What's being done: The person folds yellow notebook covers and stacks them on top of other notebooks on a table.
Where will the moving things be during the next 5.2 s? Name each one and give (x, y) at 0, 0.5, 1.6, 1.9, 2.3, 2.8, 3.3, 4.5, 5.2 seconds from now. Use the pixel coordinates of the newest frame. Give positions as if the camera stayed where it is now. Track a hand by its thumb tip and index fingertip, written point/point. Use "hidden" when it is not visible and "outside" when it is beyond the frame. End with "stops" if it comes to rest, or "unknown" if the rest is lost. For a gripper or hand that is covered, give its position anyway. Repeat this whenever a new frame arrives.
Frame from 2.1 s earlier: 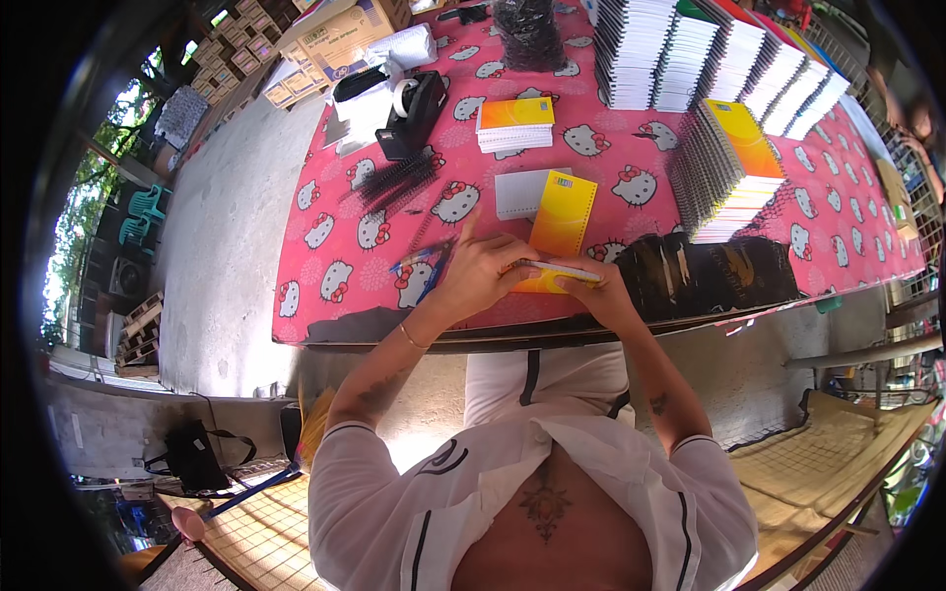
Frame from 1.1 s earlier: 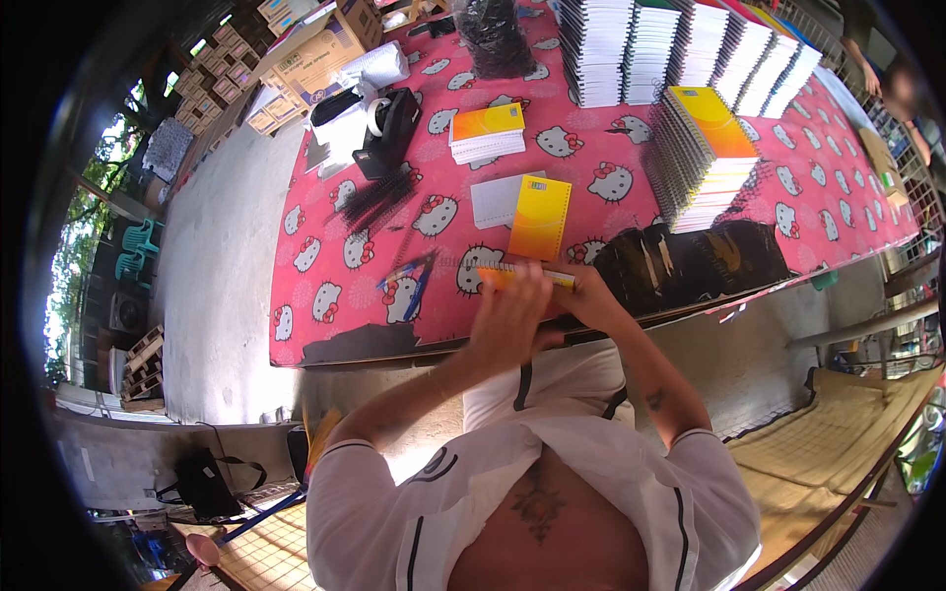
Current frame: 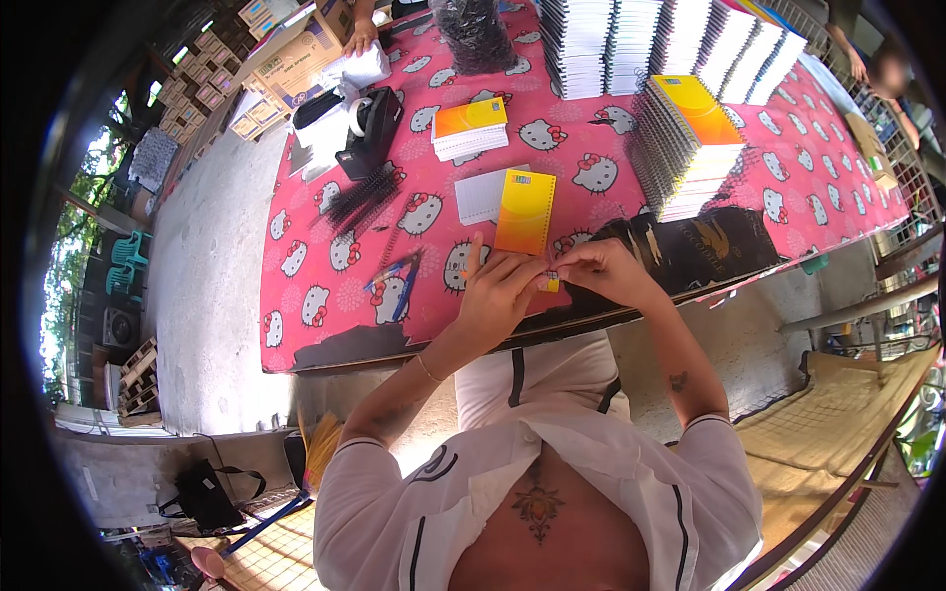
yellow spiral notebook: (520, 276) (554, 220) (699, 106) stops
yellow spiral notebook: (525, 211) (525, 211) (514, 205) (508, 198) (499, 190) (531, 235) (522, 253) (532, 251) (531, 259)
left hand: (540, 281)/(542, 268) (531, 223)/(542, 205) (497, 223)/(489, 205) (513, 229)/(510, 204) (499, 209)/(501, 193) (522, 234)/(522, 214) (511, 262)/(505, 231) (468, 244)/(466, 238) (500, 266)/(485, 239)
right hand: (564, 274)/(557, 268) (596, 239)/(608, 207) (567, 189)/(574, 164) (574, 215)/(575, 196) (564, 236)/(561, 219) (545, 235)/(553, 191) (532, 254)/(533, 231) (545, 250)/(534, 237) (544, 253)/(533, 238)

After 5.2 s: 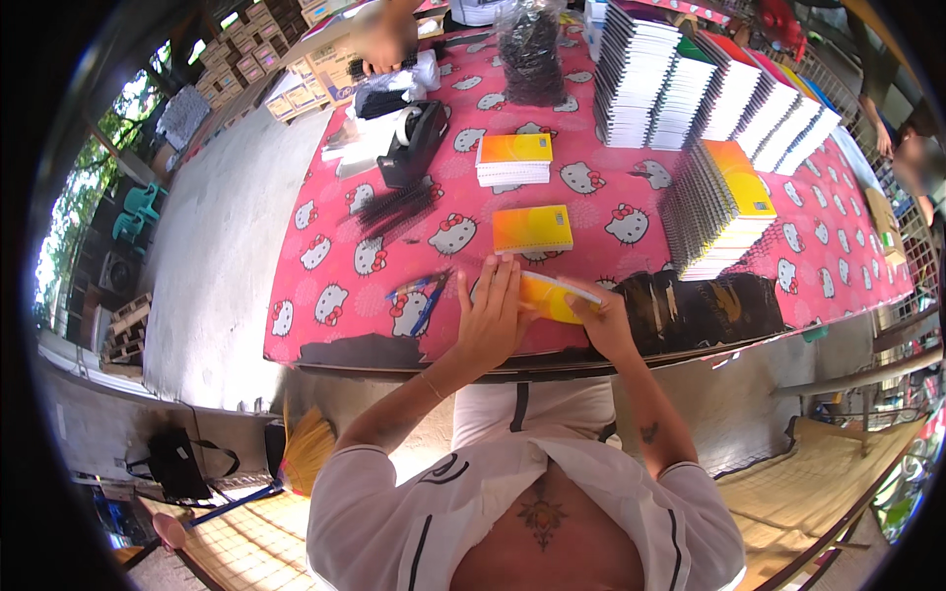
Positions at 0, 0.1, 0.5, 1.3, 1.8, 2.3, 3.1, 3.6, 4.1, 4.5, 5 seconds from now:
yellow spiral notebook: (557, 297) (555, 300) (557, 298) (563, 296) (552, 297) (557, 298) (557, 298) (557, 310) (749, 186) (740, 173) (742, 178)
left hand: (528, 299)/(519, 271) (526, 279)/(526, 255) (526, 287)/(520, 275) (548, 329)/(529, 270) (543, 314)/(536, 256) (580, 305)/(559, 243) (571, 301)/(574, 276) (568, 304)/(572, 289) (737, 158)/(751, 124) (726, 136)/(729, 120) (562, 219)/(567, 206)
right hand: (571, 294)/(562, 277) (569, 301)/(561, 285) (573, 299)/(564, 283) (572, 297)/(564, 277) (561, 306)/(552, 286) (561, 305)/(552, 284) (566, 308)/(563, 289) (583, 295)/(601, 291) (745, 225)/(765, 183) (766, 195)/(776, 178) (733, 223)/(749, 198)

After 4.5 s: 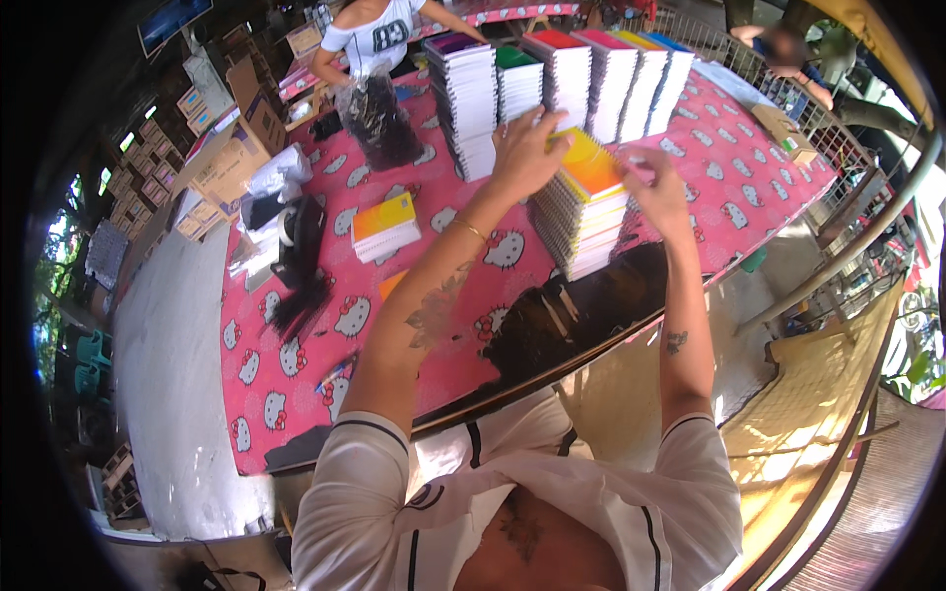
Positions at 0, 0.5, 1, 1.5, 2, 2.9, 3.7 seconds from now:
yellow spiral notebook: (402, 284) (402, 284) (417, 282) (427, 316) (452, 333) (448, 336) (448, 343)
left hand: (562, 131)/(562, 115) (435, 272)/(436, 257) (416, 297)/(416, 289) (420, 318)/(420, 307) (328, 298)/(323, 290) (418, 336)/(412, 312) (428, 346)/(422, 335)
right hand: (622, 169)/(629, 148) (591, 213)/(599, 182) (475, 297)/(473, 272) (458, 313)/(458, 275) (472, 329)/(461, 310) (469, 331)/(462, 320) (467, 337)/(457, 325)

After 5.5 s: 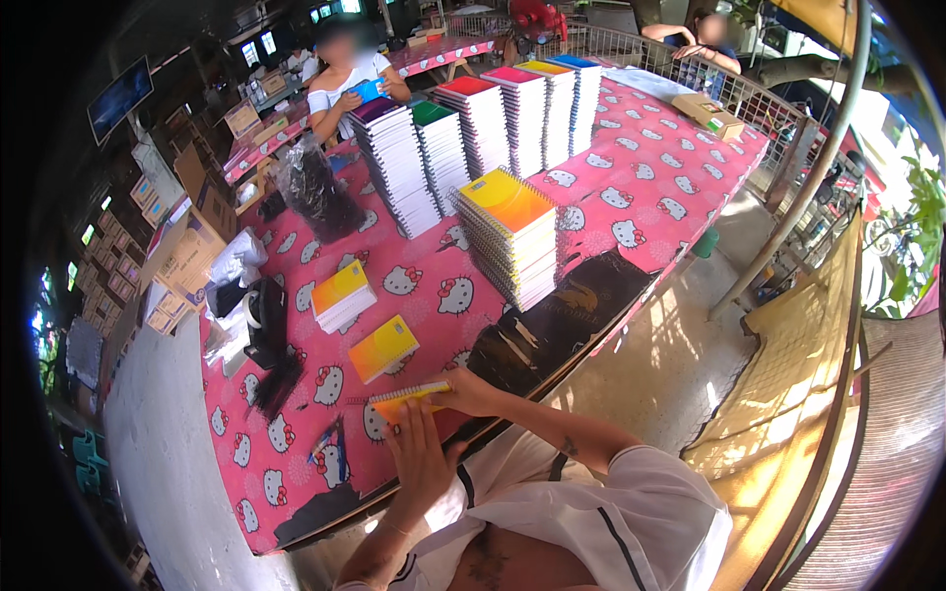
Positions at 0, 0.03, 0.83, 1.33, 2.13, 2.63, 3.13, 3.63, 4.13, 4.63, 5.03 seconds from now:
yellow spiral notebook: (409, 400) (410, 402) (410, 402) (421, 397) (426, 406) (458, 210) (514, 198) stops
yellow spiral notebook: (383, 347) (383, 347) (383, 347) (383, 347) (383, 347) (383, 347) (383, 347) (383, 347) (380, 343) (384, 351) (411, 384)
left hand: (451, 425)/(407, 393) (452, 425)/(408, 393) (451, 410)/(417, 373) (430, 393)/(424, 383) (434, 399)/(428, 385) (438, 241)/(442, 226) (493, 227)/(506, 216) (395, 366)/(395, 356) (391, 351)/(390, 346) (386, 350)/(387, 338) (414, 388)/(398, 364)
right hand: (428, 400)/(414, 384) (429, 401)/(416, 385) (427, 397)/(415, 382) (431, 404)/(424, 388) (444, 385)/(447, 377) (541, 236)/(562, 195) (542, 223)/(550, 193) (475, 341)/(466, 323) (432, 350)/(424, 330) (421, 336)/(411, 309) (433, 377)/(427, 356)

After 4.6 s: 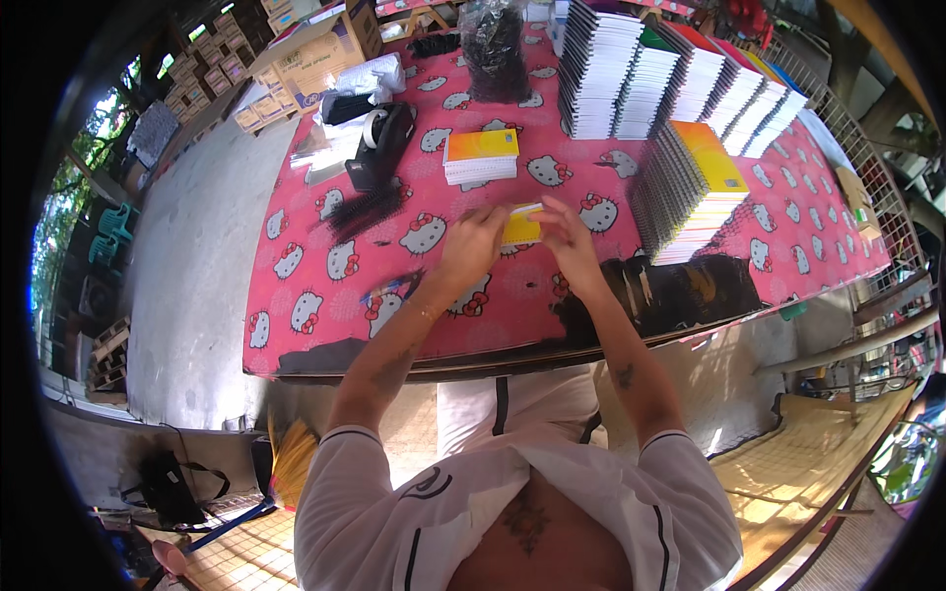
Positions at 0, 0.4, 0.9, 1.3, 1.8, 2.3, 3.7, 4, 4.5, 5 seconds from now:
yellow spiral notebook: (507, 226) (521, 273) (527, 273) (527, 274) (525, 281) (527, 285) (543, 288) (551, 292) (529, 292) (520, 291)
left hand: (504, 226)/(512, 215) (516, 277)/(513, 247) (402, 215)/(397, 203) (470, 269)/(473, 254) (485, 275)/(484, 255) (495, 273)/(494, 251) (523, 314)/(499, 259) (529, 307)/(507, 250) (534, 319)/(519, 266) (552, 334)/(529, 275)
right hand: (545, 231)/(549, 200) (537, 276)/(540, 253) (542, 278)/(536, 263) (541, 276)/(537, 261) (542, 281)/(536, 267) (542, 282)/(535, 267) (542, 287)/(536, 267) (545, 290)/(539, 269) (533, 302)/(526, 284) (531, 306)/(524, 290)

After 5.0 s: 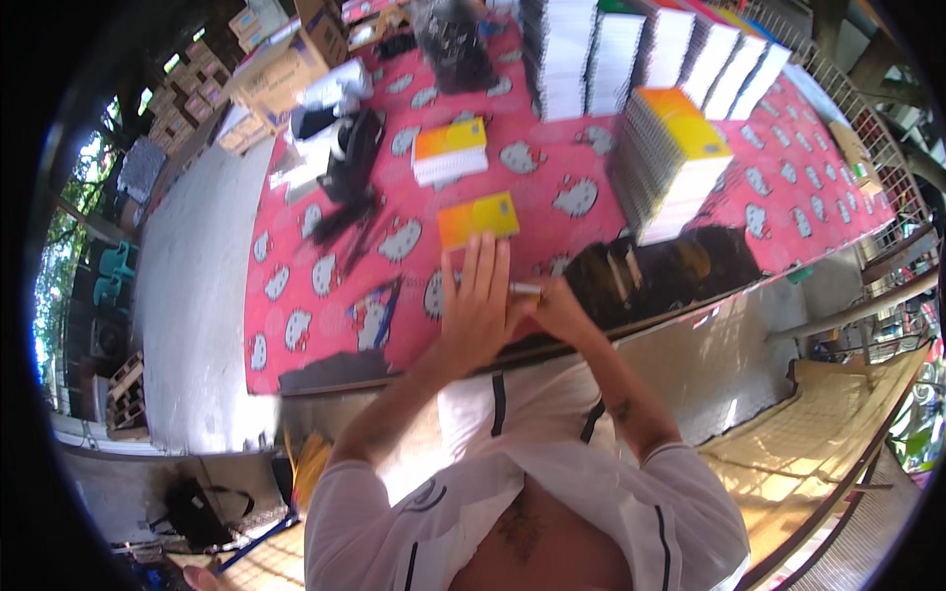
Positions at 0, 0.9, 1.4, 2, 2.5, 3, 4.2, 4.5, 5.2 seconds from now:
yellow spiral notebook: (500, 287) (511, 291) (507, 301) (710, 118) (688, 119) stops
yellow spiral notebook: (477, 220) (477, 220) (477, 220) (477, 220) (477, 220) (482, 219) (508, 283) (517, 281) (524, 274)
left hand: (537, 327)/(508, 270) (524, 286)/(520, 271) (523, 283)/(517, 280) (703, 91)/(708, 56) (573, 98)/(572, 86) (488, 242)/(494, 221) (488, 286)/(486, 260) (500, 292)/(496, 268) (382, 221)/(374, 208)
right hand: (515, 300)/(507, 284) (523, 299)/(519, 274) (546, 291)/(546, 286) (710, 136)/(724, 91) (708, 130)/(714, 102) (526, 220)/(528, 199) (524, 282)/(522, 265) (528, 280)/(525, 263) (535, 279)/(528, 263)

